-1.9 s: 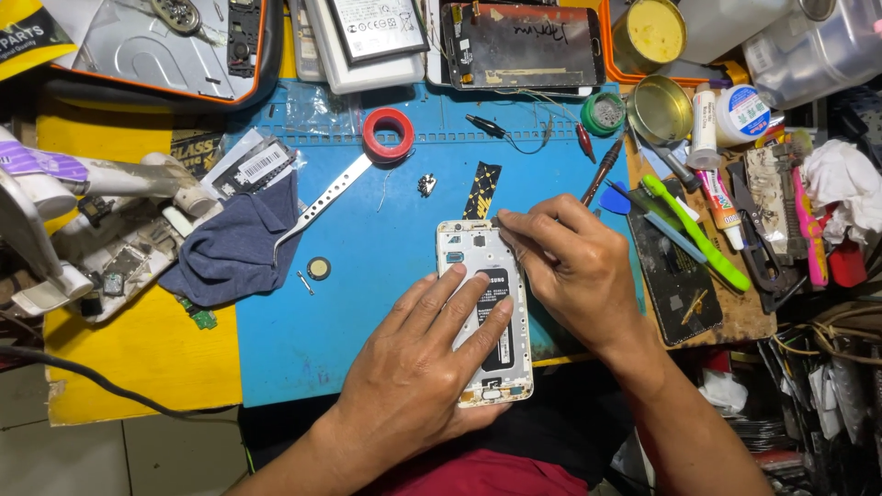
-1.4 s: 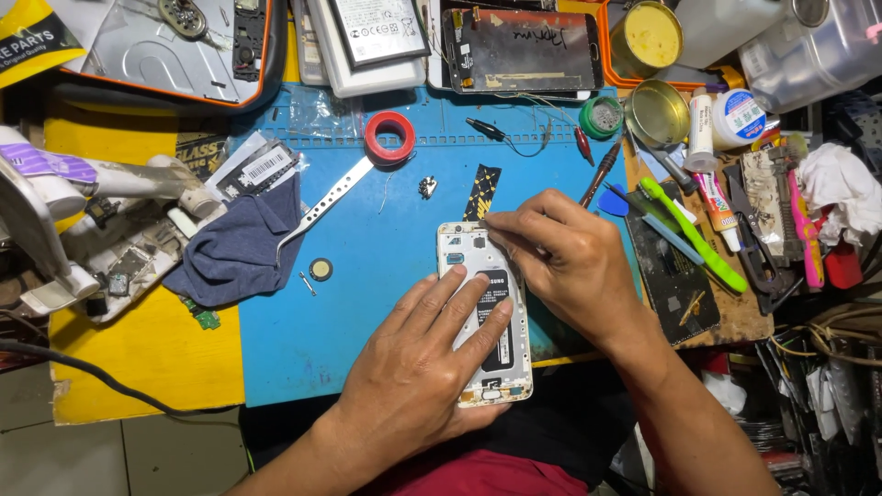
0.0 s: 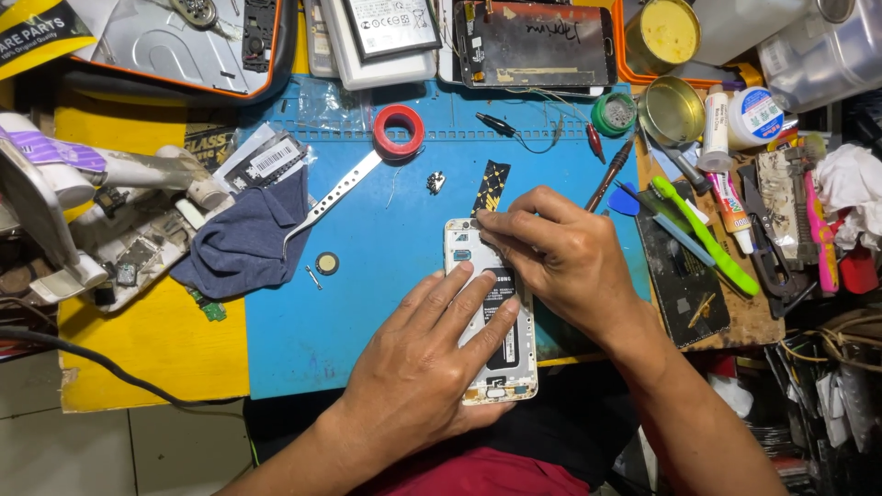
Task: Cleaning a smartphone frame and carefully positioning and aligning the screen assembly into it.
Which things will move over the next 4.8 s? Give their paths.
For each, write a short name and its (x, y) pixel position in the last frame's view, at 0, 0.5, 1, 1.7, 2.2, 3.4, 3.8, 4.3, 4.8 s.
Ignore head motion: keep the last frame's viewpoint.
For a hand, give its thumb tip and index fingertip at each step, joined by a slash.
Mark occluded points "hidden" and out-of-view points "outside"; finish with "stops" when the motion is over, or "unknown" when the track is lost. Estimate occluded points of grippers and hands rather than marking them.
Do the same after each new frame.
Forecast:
white smartphone frame: (491, 311) (496, 312) (502, 311) (476, 299) stops
flat metal tweezers: hidden (564, 224) (554, 245) hidden hidden hidden hidden hidden (550, 237)
left hand: (506, 411)/(515, 306) (524, 405)/(519, 303) (505, 414)/(525, 298) (438, 398)/(498, 292) stops
right hand: (482, 235)/(480, 217) (561, 224)/(546, 197) (539, 239)/(534, 217) (543, 230)/(515, 207) (534, 227)/(510, 209) (534, 232)/(507, 211) (536, 226)/(510, 208) (523, 227)/(504, 204) (541, 238)/(530, 216)

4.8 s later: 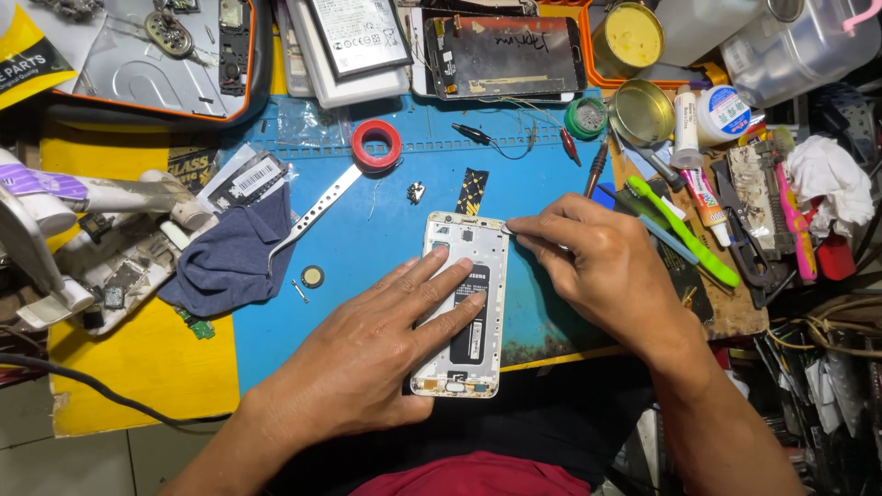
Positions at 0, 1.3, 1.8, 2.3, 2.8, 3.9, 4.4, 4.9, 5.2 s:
white smartphone frame: (462, 306) (490, 310) (485, 309) (487, 310) (488, 312) (507, 303) (502, 297) (492, 302) (486, 298)
flat metal tweezers: (531, 240) hidden hidden hidden hidden (723, 243) (636, 263) (564, 279) (518, 278)
left hand: (425, 403)/(485, 298) (518, 425)/(509, 293) (520, 416)/(503, 297) (523, 416)/(508, 295) (509, 413)/(504, 297) (530, 424)/(522, 335) unknown
right hand: (522, 242)/(510, 221) (501, 248)/(488, 223) (496, 246)/(476, 225) (513, 256)/(503, 226) (517, 246)/(493, 220) (681, 239)/(683, 226) (535, 332)/(556, 258) (561, 307)/(551, 255) (524, 291)/(506, 256)

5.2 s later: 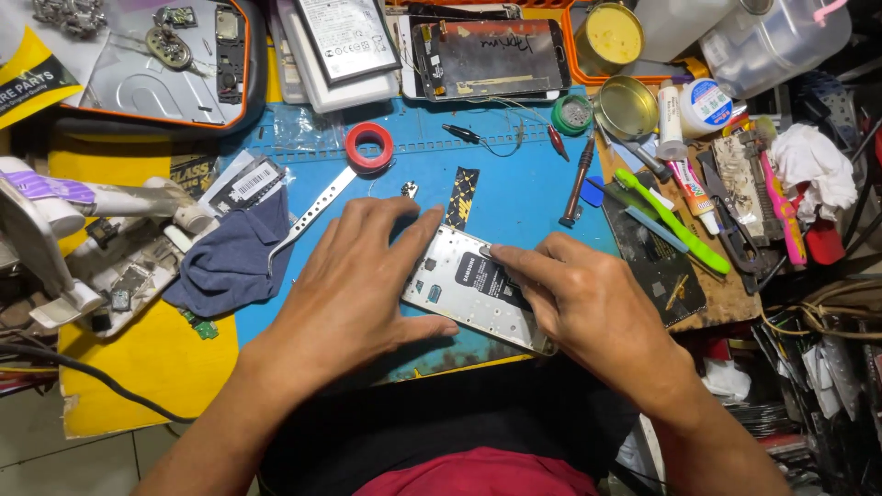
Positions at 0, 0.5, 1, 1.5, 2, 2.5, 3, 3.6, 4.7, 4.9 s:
white smartphone frame: (477, 287) (472, 283) (473, 282) (477, 282) (484, 285) (484, 286) (482, 285) (478, 285) (471, 265) (470, 265)
flat metal tweezers: (507, 266) (502, 260) (497, 255) (491, 250) (580, 228) (588, 247) stops
thin metal scraping tool: hidden hidden hidden hidden hidden hidden (460, 269) (456, 267) (515, 243) (511, 243)
left hand: (449, 335)/(441, 211) (442, 332)/(438, 218) (447, 331)/(437, 217) (451, 329)/(436, 222) (458, 341)/(408, 259) (432, 352)/(415, 257) (439, 361)/(411, 271) (437, 361)/(407, 270) (443, 229)/(450, 158) (443, 227)/(446, 159)
right hand: (514, 280)/(495, 247) (517, 279)/(491, 241) (516, 277)/(495, 242) (515, 271)/(501, 232) (594, 244)/(573, 209) (641, 203)/(634, 188) (485, 292)/(461, 260) (491, 291)/(459, 260) (515, 248)/(492, 218) (515, 253)/(491, 218)

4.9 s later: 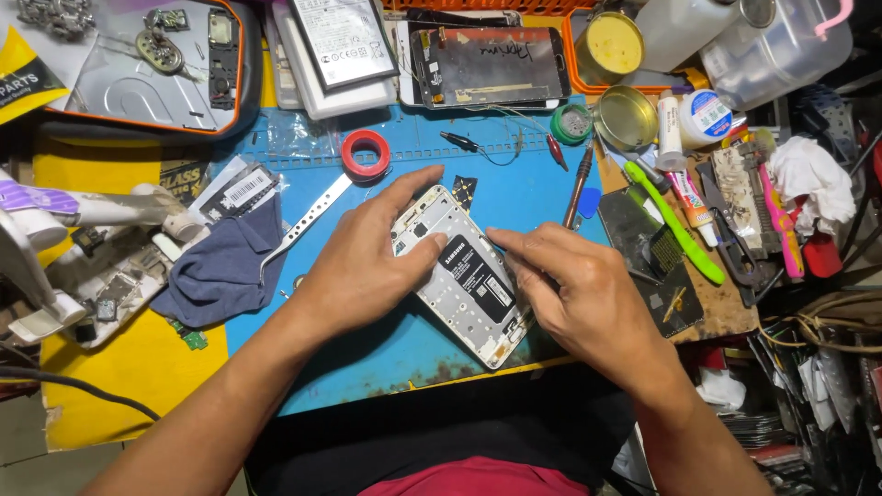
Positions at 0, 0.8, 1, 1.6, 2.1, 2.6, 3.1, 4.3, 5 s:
white smartphone frame: (466, 276) (458, 278) (459, 276) (456, 276) (455, 272) (453, 275) (429, 270) (425, 253) (426, 251)
thin metal scraping tool: (507, 254) (488, 245) (494, 252) (496, 255) (498, 258) (519, 251) (542, 243) (553, 271) (559, 330)
left hand: (439, 236)/(442, 166) (435, 240)/(441, 197) (434, 240)/(439, 194) (435, 239)/(440, 196) (429, 238)/(435, 193) (432, 235)/(435, 191) (412, 209)/(419, 174) (427, 183)/(424, 175) (425, 182)/(424, 175)
right hand: (511, 264)/(487, 228) (495, 255)/(471, 227) (512, 267)/(479, 232) (502, 259)/(476, 229) (499, 262)/(476, 232) (491, 262)/(474, 228) (536, 248)/(520, 221) (480, 252)/(455, 251) (481, 321)/(452, 319)

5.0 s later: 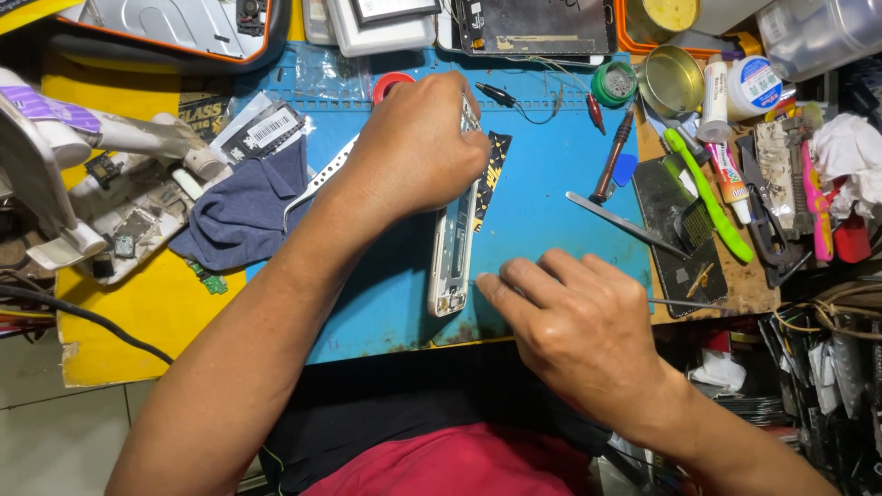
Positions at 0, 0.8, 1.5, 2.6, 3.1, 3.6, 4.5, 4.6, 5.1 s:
white smartphone frame: (456, 209) (448, 223) (450, 223) (450, 220) (449, 218) (487, 226) (527, 255) stops
thin metal scraping tool: (599, 293) (518, 164) (493, 149) (607, 290) (615, 329) (617, 217) (573, 180) (571, 180) (546, 187)
left hand: (462, 135)/(459, 129) (449, 153)/(457, 129) (454, 151)/(457, 129) (453, 152)/(460, 130) (450, 146)/(457, 125) (468, 249)/(404, 147) (526, 348)/(452, 263) (527, 342)/(461, 259) (530, 335)/(465, 259)
right hand: (517, 281)/(486, 277) (518, 165)/(502, 150) (513, 147)/(494, 146) (517, 262)/(492, 258) (525, 303)/(499, 297) (607, 222)/(598, 198) (583, 191)/(575, 172) (581, 189)/(574, 170) (566, 201)/(556, 184)

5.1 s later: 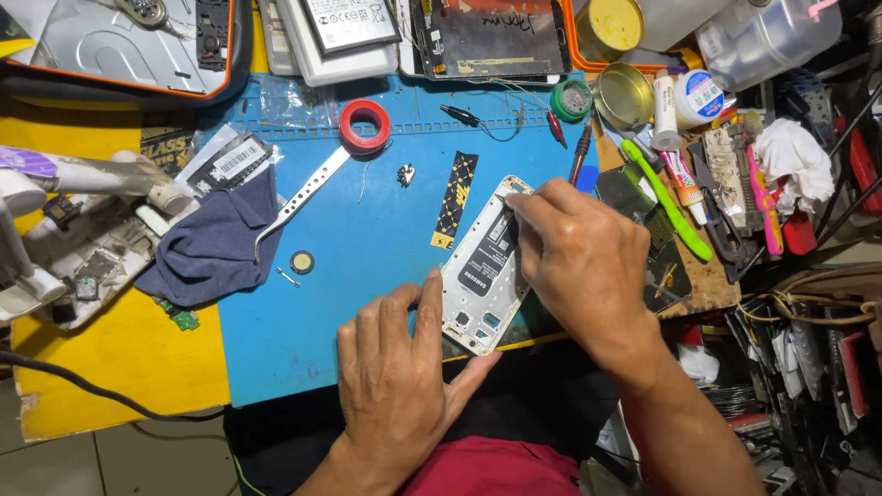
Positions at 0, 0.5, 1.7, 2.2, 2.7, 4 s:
thin metal scraping tool: (507, 201) (498, 212) (547, 343) (545, 356) (554, 280) (539, 259)
left hand: (501, 346)/(432, 276) (506, 346)/(433, 277) (490, 331)/(417, 259) (502, 342)/(415, 258) (489, 351)/(419, 257) (483, 354)/(426, 259)
right hand: (527, 214)/(516, 198) (513, 228)/(502, 215) (471, 308)/(452, 297) (464, 319)/(448, 315) (470, 314)/(458, 311) (460, 298)/(449, 299)

